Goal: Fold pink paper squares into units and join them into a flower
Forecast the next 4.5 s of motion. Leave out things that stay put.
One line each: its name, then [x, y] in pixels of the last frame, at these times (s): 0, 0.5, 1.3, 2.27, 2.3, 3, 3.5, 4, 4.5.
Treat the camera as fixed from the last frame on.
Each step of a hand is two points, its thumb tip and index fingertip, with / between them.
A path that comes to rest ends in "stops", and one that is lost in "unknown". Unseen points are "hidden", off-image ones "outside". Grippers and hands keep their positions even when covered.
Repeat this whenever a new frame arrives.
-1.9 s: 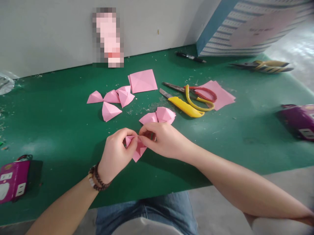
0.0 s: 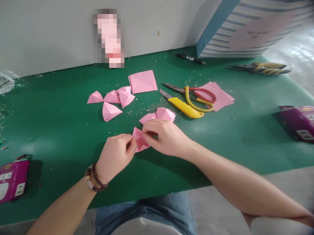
pink folded paper unit: [140, 140] [137, 131] [137, 130] [138, 133] [137, 133] [132, 141] [141, 124] [141, 124] [144, 120]
pink folded paper unit: [166, 115] [166, 115] [166, 115] [166, 115] [166, 115] [166, 115] [171, 114] [177, 113] hidden
left hand: [133, 139]/[126, 150] [143, 138]/[141, 150] [140, 139]/[137, 152] [133, 133]/[131, 129] [133, 134]/[130, 128] [130, 143]/[126, 136] [138, 126]/[135, 118] [136, 128]/[132, 115] [141, 124]/[140, 115]
right hand: [145, 133]/[153, 140] [148, 126]/[153, 134] [147, 127]/[152, 136] [148, 131]/[145, 132] [147, 130]/[144, 131] [158, 120]/[154, 111] [158, 121]/[150, 110] [184, 96]/[171, 93] [158, 114]/[152, 107]

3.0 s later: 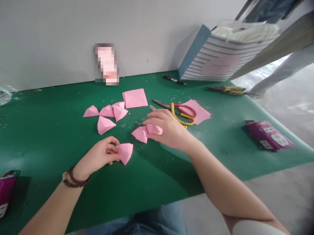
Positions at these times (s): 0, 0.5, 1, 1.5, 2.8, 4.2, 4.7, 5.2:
pink folded paper unit: [125, 153] [133, 137] [132, 137] [135, 133] stops
pink folded paper unit: [155, 129] [159, 128] [163, 128] hidden [141, 128] [137, 143] [134, 141] [131, 146]
left hand: [123, 155]/[119, 148] [131, 139]/[128, 131] [129, 141]/[126, 129] [134, 137]/[133, 128] [106, 127]/[101, 117] [132, 141]/[133, 137] [126, 140]/[127, 131] [130, 148]/[129, 136]
right hand: [149, 133]/[145, 125] [149, 134]/[141, 124] [168, 114]/[158, 111] [149, 128]/[143, 121] [140, 136]/[140, 134] [140, 134]/[139, 135] [135, 137]/[142, 137] [134, 144]/[137, 137]

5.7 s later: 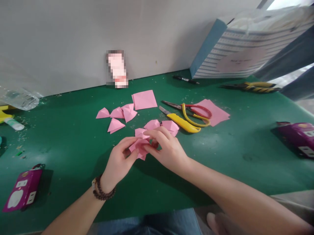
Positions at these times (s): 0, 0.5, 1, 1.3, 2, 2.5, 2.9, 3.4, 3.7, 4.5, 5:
pink folded paper unit: [140, 149] [140, 157] [138, 150] [140, 150] [139, 153] [139, 154] [140, 152] [140, 152] [141, 152] [142, 156] [142, 159]
left hand: [140, 148]/[143, 141] [139, 154]/[138, 147] [137, 149]/[136, 147] [139, 147]/[140, 143] [133, 150]/[141, 147] [134, 150]/[140, 148] [138, 149]/[141, 148] [138, 150]/[141, 148] [136, 150]/[140, 144] [141, 150]/[143, 149] [141, 148]/[138, 152]
right hand: [146, 141]/[143, 136] [148, 150]/[144, 152] [143, 148]/[141, 148] [143, 146]/[139, 145] [149, 148]/[142, 149] [151, 147]/[143, 150] [149, 146]/[144, 149] [147, 146]/[142, 149] [145, 146]/[141, 148] [148, 150]/[150, 152] [146, 148]/[143, 148]

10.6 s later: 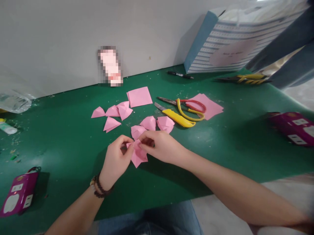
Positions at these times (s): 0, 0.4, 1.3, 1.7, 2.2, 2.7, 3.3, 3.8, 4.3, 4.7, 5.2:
right hand: [142, 144]/[139, 145] [145, 143]/[139, 145] [141, 144]/[141, 146] [142, 143]/[141, 145] [142, 143]/[139, 145] [140, 144]/[140, 145] [141, 143]/[140, 146] [142, 143]/[139, 146] [145, 142]/[151, 146] [142, 144]/[142, 142] [141, 142]/[139, 143]

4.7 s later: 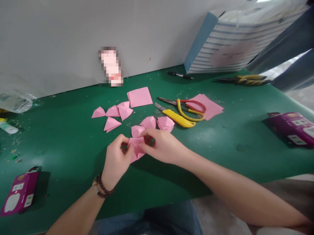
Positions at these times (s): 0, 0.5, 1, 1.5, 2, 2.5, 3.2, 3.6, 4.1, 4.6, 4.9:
pink folded paper unit: [137, 148] [137, 153] [139, 154] [138, 156] [140, 157] [140, 157] [139, 157] [138, 153] [139, 146] [139, 142] [137, 137]
left hand: [133, 142]/[131, 147] [136, 142]/[136, 146] [136, 143]/[136, 147] [135, 145]/[137, 148] [135, 146]/[138, 147] [136, 145]/[137, 147] [135, 148]/[138, 149] [136, 144]/[137, 142] [135, 147]/[136, 143] [133, 143]/[126, 150] [140, 142]/[136, 150]
right hand: [142, 144]/[142, 142] [141, 142]/[140, 143] [141, 143]/[139, 143] [141, 146]/[141, 149] [144, 144]/[142, 147] [144, 144]/[144, 148] [144, 146]/[143, 148] [143, 143]/[143, 146] [148, 138]/[145, 141] [147, 138]/[148, 139] [148, 136]/[152, 138]

